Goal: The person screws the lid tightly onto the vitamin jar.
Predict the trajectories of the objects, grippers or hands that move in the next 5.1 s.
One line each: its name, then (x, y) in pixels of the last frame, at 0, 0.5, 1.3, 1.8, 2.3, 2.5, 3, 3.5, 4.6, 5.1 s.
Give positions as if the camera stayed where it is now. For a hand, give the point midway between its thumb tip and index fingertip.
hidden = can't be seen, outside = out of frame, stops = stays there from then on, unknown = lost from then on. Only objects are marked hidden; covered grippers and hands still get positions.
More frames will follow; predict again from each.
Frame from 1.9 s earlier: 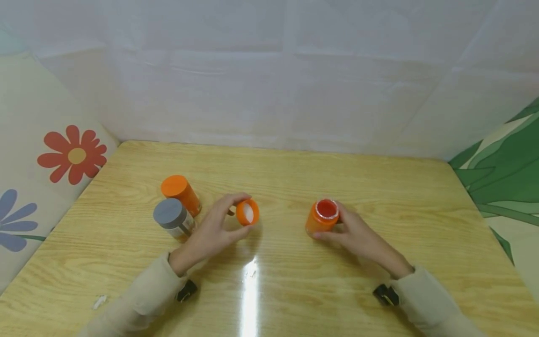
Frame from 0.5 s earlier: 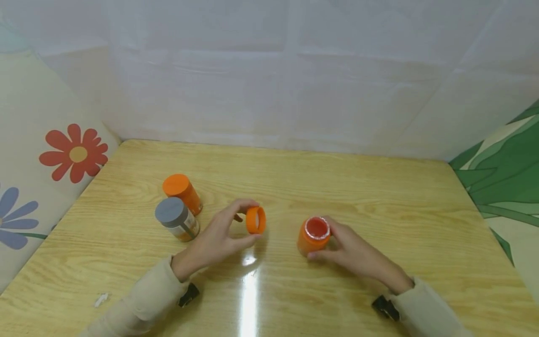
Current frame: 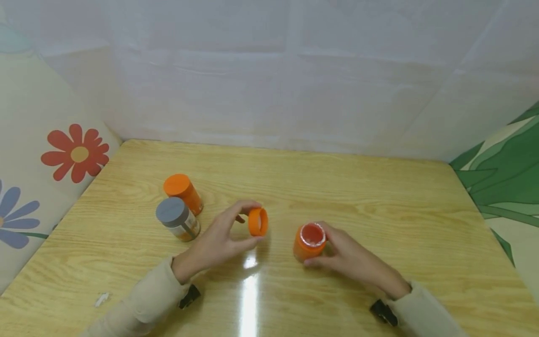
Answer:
orange jar lid: (259, 222) (261, 223) (272, 229) (281, 232) (288, 236) (293, 238) (301, 242) (305, 244) stops
orange vitamin jar: (309, 242) (307, 248) (304, 253) stops
left hand: (263, 224) (265, 226) (277, 234) (287, 239) (294, 240) (298, 243) (308, 249) (313, 251) stops
right hand: (304, 251) (302, 258) stops

